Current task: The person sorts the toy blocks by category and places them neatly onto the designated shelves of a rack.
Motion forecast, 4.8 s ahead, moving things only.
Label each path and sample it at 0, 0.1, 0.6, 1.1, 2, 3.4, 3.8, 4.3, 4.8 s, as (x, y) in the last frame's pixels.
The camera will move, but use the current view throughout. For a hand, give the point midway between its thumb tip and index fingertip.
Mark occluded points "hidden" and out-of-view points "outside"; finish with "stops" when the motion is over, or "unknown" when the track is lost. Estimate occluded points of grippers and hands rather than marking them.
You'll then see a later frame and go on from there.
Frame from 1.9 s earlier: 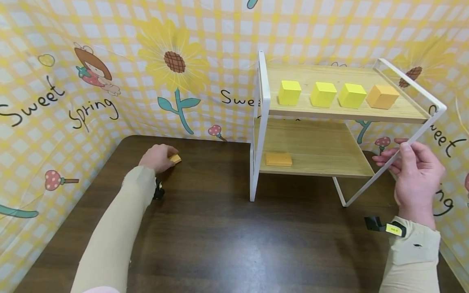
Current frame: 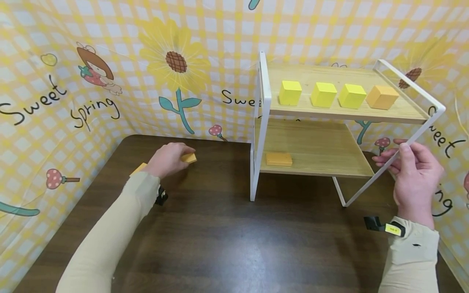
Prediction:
flat orange rectangular block: (188, 158) (189, 159) (192, 161) (200, 164) (212, 172) (232, 189) (237, 192) (247, 197) (255, 200)
left hand: (184, 157) (185, 157) (189, 160) (197, 164) (209, 172) (227, 189) (231, 193) (241, 197) (249, 199)

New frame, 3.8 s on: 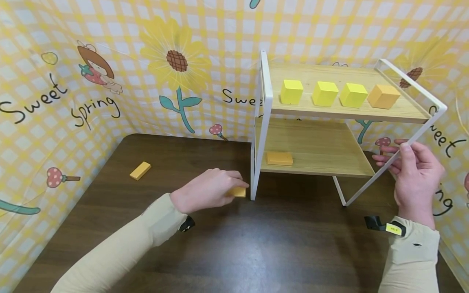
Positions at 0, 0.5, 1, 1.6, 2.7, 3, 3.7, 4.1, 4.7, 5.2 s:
flat orange rectangular block: (237, 191) (247, 196) (256, 199) (270, 201) (297, 184) (305, 177) (313, 163) (317, 158) (321, 156) (321, 160)
left hand: (232, 192) (241, 196) (250, 198) (263, 201) (291, 183) (298, 176) (307, 161) (311, 157) (310, 158) (304, 159)

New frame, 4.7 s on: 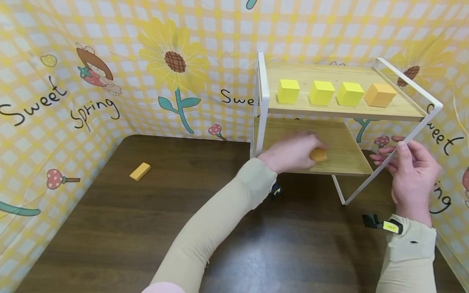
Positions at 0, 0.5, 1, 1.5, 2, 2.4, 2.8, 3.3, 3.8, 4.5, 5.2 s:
left hand: (308, 158) (302, 158) (305, 158) (316, 153) (317, 153) (316, 160) (309, 171) (304, 181) (293, 187) (266, 192) (233, 193)

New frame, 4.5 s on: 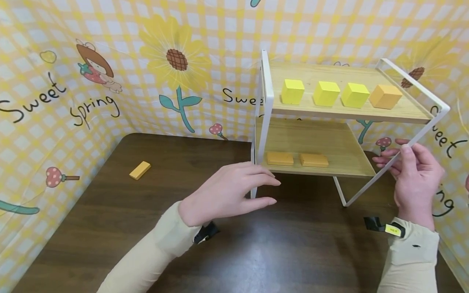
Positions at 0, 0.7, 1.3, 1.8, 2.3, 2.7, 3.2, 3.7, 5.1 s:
left hand: (268, 193) (235, 194) (213, 183) (194, 177) (178, 165) (162, 163) (149, 163) (143, 166) (139, 165)

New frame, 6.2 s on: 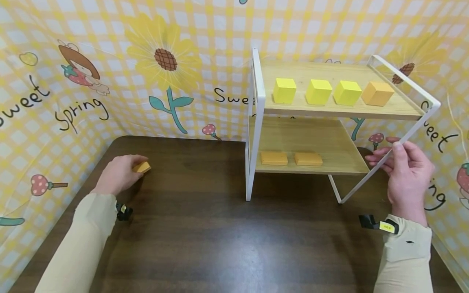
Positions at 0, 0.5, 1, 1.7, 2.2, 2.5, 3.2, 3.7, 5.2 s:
flat orange rectangular block: (142, 168) (150, 165) (157, 165) (164, 164) (166, 164) (169, 166) (181, 171) (193, 176) (228, 190)
left hand: (140, 165) (147, 164) (154, 163) (162, 163) (163, 163) (166, 165) (179, 171) (190, 176) (225, 189)

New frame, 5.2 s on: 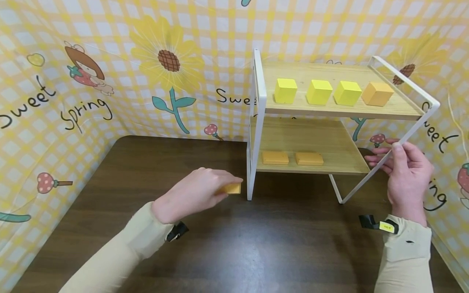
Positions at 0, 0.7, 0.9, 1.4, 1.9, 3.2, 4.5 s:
flat orange rectangular block: (230, 188) (255, 195) (261, 197) (281, 202) (298, 199) (324, 174) (346, 142)
left hand: (226, 188) (250, 194) (256, 195) (275, 200) (293, 197) (321, 175) (340, 145)

